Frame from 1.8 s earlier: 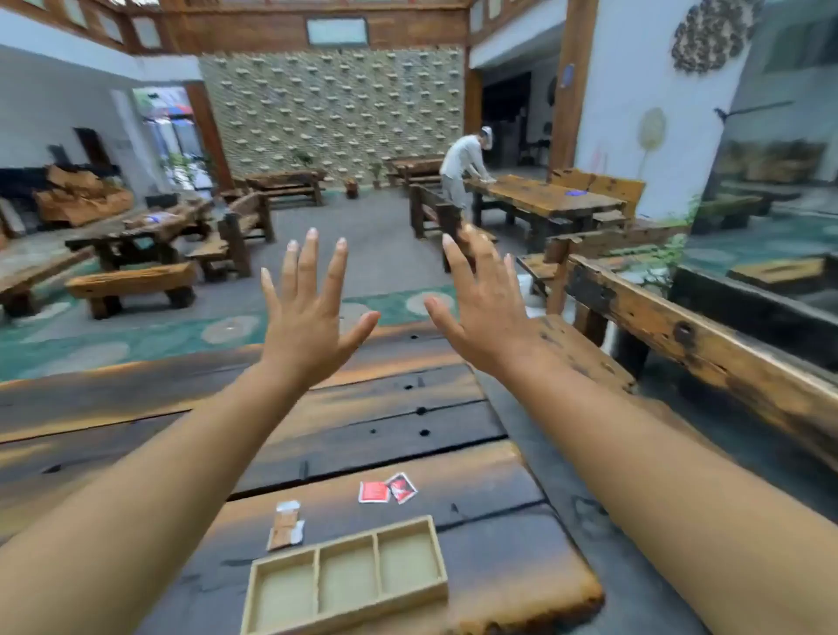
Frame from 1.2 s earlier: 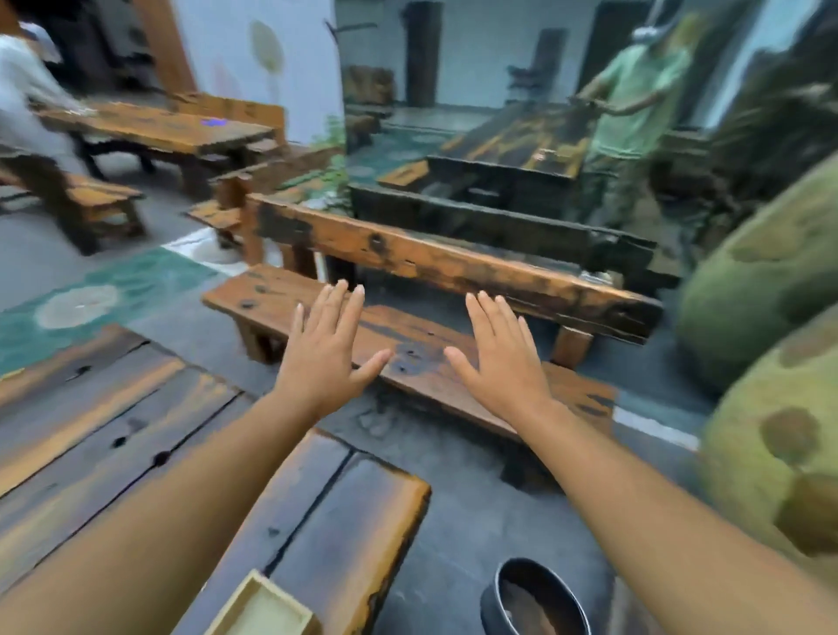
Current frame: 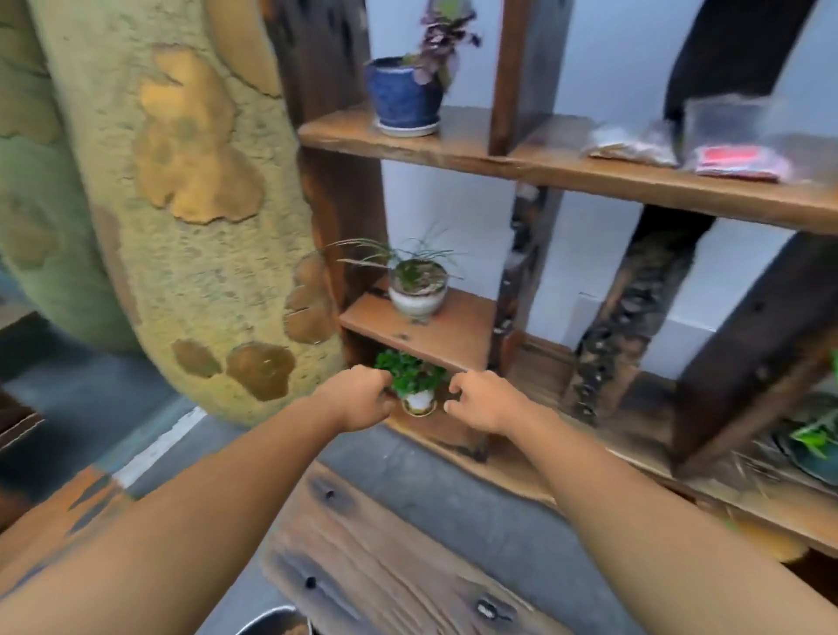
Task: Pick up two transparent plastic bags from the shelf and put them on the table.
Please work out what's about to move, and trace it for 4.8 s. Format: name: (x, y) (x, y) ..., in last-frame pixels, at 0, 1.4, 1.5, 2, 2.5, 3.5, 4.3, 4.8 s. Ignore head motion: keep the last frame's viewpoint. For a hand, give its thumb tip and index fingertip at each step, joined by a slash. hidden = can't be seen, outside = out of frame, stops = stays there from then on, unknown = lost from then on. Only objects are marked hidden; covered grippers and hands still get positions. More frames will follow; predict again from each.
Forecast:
clear zip bag for white packets: (634, 141) (634, 141) (634, 141) (634, 141) (629, 140) (620, 76) (414, 348) (198, 522)
clear zip bag of red packets: (736, 141) (736, 141) (736, 141) (736, 141) (736, 138) (787, 72) (549, 333) (323, 445)
bunch of white and brown packets: (631, 149) (631, 149) (631, 149) (631, 149) (625, 149) (607, 109) (412, 378) (212, 564)
left hand: (390, 405)/(381, 395) (649, 117)/(644, 107) (653, 111)/(648, 100) (651, 105)/(638, 95) (643, 112)/(633, 110) (696, 11)/(650, 23) (430, 296)/(402, 310) (202, 436)/(167, 464)
right hand: (444, 403)/(455, 398) (741, 119)/(740, 122) (749, 107)/(751, 101) (722, 95)/(729, 82) (714, 109)/(725, 119) (772, 4)/(802, 28) (520, 277)/(545, 291) (267, 382)/(308, 388)

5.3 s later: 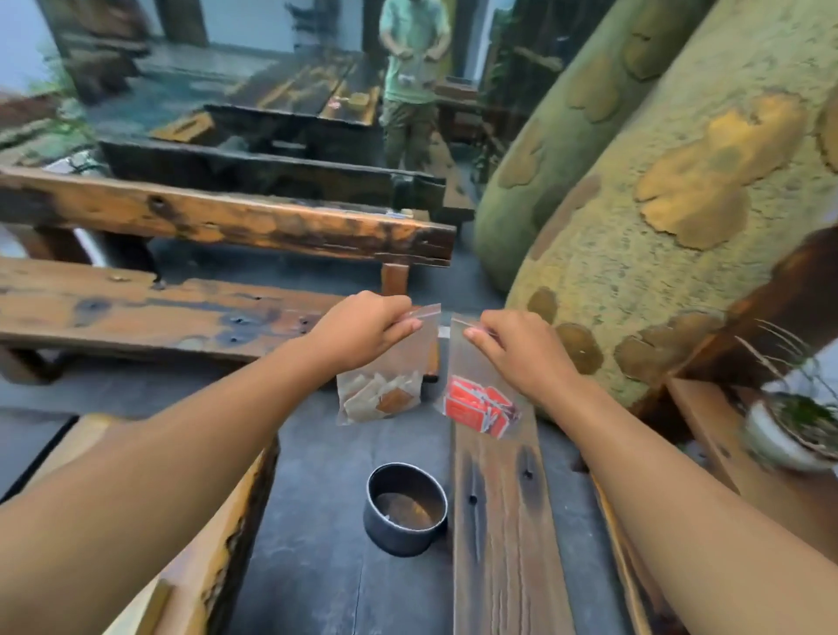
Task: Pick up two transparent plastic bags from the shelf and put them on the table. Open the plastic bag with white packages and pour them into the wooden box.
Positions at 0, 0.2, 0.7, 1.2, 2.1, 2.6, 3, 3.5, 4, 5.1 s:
clear zip bag for white packets: (390, 368) (296, 378) (80, 411) (57, 451) (122, 519) (105, 537) (116, 541) (107, 539) (113, 537) (59, 514)
clear zip bag of red packets: (482, 382) (380, 377) (177, 368) (110, 374) (153, 421) (128, 442) (134, 449) stops
bunch of white and brown packets: (381, 395) (293, 401) (84, 443) (67, 481) (147, 531) (149, 544) (157, 547) (152, 542) (153, 538) (99, 526)
left hand: (419, 321)/(397, 330) (321, 324)/(299, 337) (84, 348)/(39, 371) (32, 399)/(13, 427) (86, 463)/(76, 484) (20, 511)/(24, 513) (26, 525)/(26, 528) outside (15, 571)/outside (13, 520)/(22, 513)
right hand: (467, 332)/(492, 347) (370, 328)/(394, 341) (148, 328)/(182, 336) (76, 363)/(124, 352) (112, 439)/(135, 416) (66, 466)/(82, 445) (71, 476)/(80, 457) (22, 513)/(3, 521) (26, 521)/(17, 526) outside

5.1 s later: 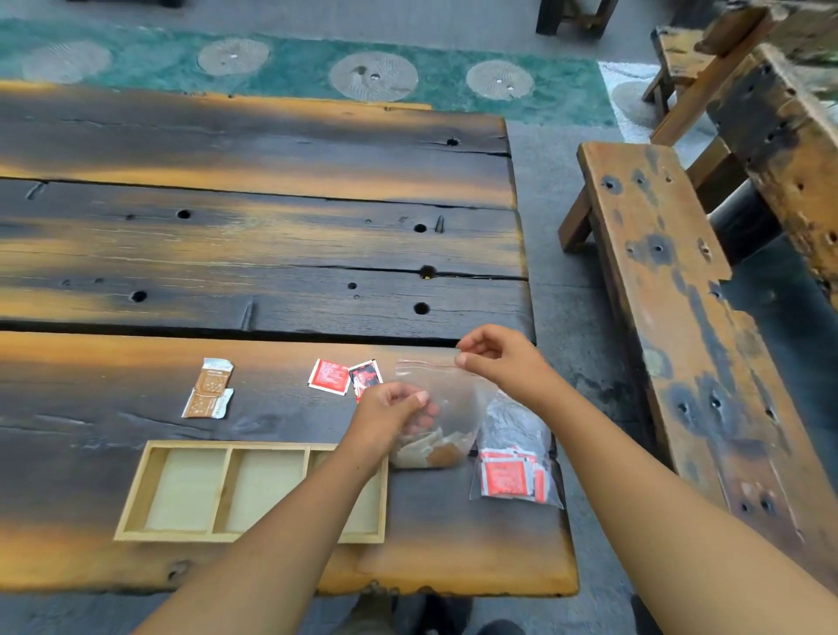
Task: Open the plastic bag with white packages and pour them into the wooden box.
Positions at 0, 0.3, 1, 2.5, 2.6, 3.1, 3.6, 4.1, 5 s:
clear zip bag for white packets: (437, 415) (433, 402) (343, 451) (215, 501) (217, 510) (214, 522) (213, 528) (212, 528) (234, 516)
bunch of white and brown packets: (432, 449) (426, 450) (335, 519) (210, 519) (212, 552) (207, 561) (203, 571) (198, 581) (230, 537)
left hand: (423, 397)/(429, 401) (414, 383)/(422, 391) (325, 463)/(330, 429) (189, 458)/(186, 460) (198, 477)/(201, 493) (217, 483)/(212, 502) (219, 479)/(214, 505) (232, 483)/(224, 505) (213, 478)/(177, 522)
right hand: (456, 357)/(460, 350) (456, 420)/(453, 388) (363, 459)/(354, 447) (230, 488)/(227, 500) (233, 491)/(221, 502) (226, 496)/(222, 518) (211, 509)/(219, 522) (220, 502)/(217, 519) (285, 481)/(274, 517)

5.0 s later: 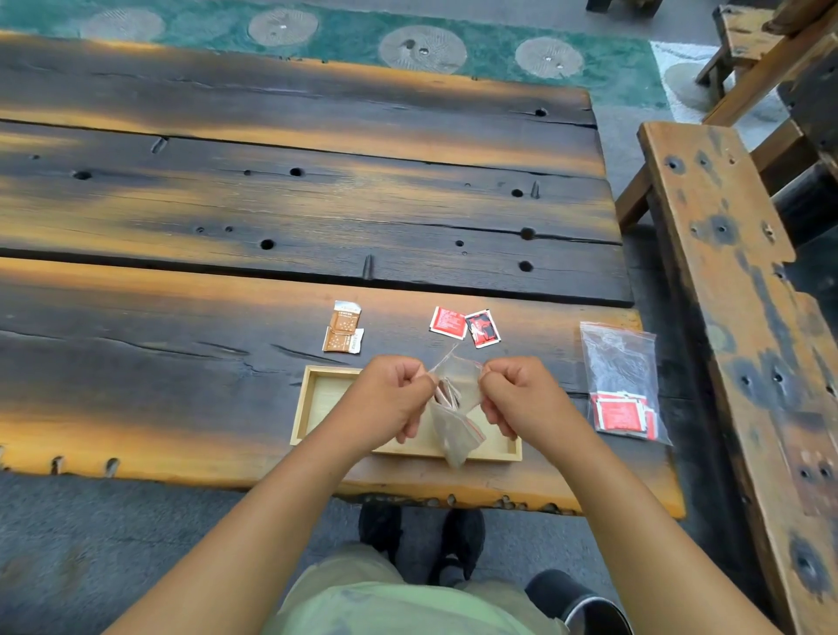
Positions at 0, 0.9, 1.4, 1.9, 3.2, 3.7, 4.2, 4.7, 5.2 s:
clear zip bag for white packets: (456, 406) (433, 396) (434, 374) (445, 331) (493, 417) (511, 443) (523, 451) (524, 452) (525, 434)
bunch of white and brown packets: (454, 422) (436, 416) (430, 438) (448, 411) (520, 490) (532, 497) (525, 480) (497, 455) (467, 430)
left hand: (433, 376)/(421, 404) (425, 423)/(417, 357) (467, 426)/(432, 316) (480, 368)/(454, 297) (464, 365)/(492, 370) (477, 393)/(505, 406) (486, 399)/(508, 416) (479, 405)/(526, 434) (481, 398)/(530, 424)
right hand: (488, 383)/(489, 409) (483, 382)/(487, 406) (480, 385)/(478, 406) (505, 334)/(492, 360) (535, 448)/(498, 432) (547, 473)/(525, 458) (556, 479)/(533, 465) (553, 468)/(525, 451) (548, 453)/(520, 438)

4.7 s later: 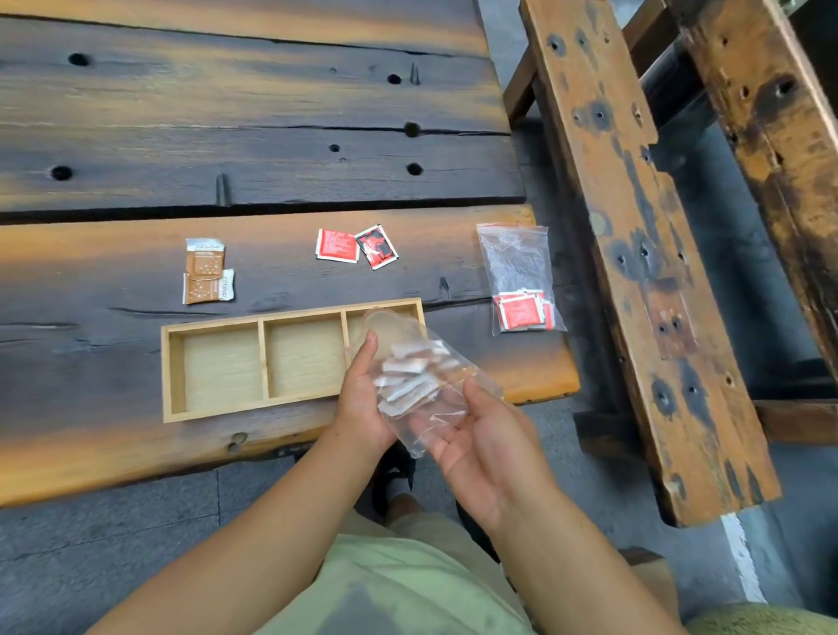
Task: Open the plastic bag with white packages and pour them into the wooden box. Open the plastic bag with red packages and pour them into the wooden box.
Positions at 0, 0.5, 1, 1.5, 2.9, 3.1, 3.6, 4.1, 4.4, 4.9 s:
clear zip bag for white packets: (422, 380) (418, 364) (434, 365) (430, 310) (491, 266) (476, 273) (470, 277) (494, 256) stops
bunch of white and brown packets: (411, 376) (391, 344) stops
left hand: (380, 332)/(433, 352) (380, 325)/(435, 342) (393, 329)/(442, 343) (396, 250)/(417, 247) (428, 272)/(425, 267) (413, 280)/(413, 280) (416, 279)/(404, 277) (450, 258)/(443, 264) (505, 280)/(501, 279) (504, 281)/(506, 277)
right hand: (459, 383)/(430, 373) (452, 371)/(422, 360) (474, 358)/(439, 350) (461, 377)/(442, 365) (489, 267)/(501, 272) (479, 273)/(491, 276) (471, 273)/(482, 270) (506, 253)/(514, 253) (543, 270)/(554, 264) (554, 266)/(559, 271)

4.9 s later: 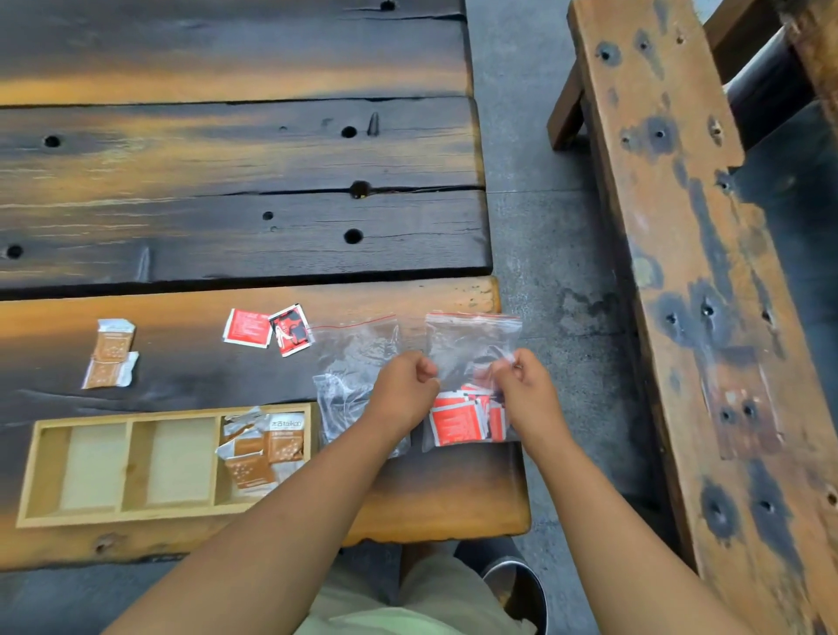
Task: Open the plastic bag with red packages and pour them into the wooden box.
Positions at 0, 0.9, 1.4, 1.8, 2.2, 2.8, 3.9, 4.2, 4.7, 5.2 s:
clear zip bag of red packets: (470, 381) (279, 378) (72, 480) (72, 481) (75, 504) (86, 522) (107, 526) (101, 530) (103, 531) (29, 556)
left hand: (431, 381)/(436, 376) (217, 376)/(230, 353) outside/(5, 441) outside/(31, 460) (14, 453)/(11, 455) (24, 520)/(10, 545) (45, 542)/(41, 557) (45, 548)/(43, 557) (27, 544)/(25, 567) outside
right hand: (497, 368)/(498, 378) (295, 384)/(283, 390) (52, 421)/(75, 395) (36, 459)/(29, 479) (33, 508)/(22, 535) (26, 545)/(34, 560) (32, 570)/(44, 587) (15, 581)/(48, 587) (63, 534)/(60, 564) outside

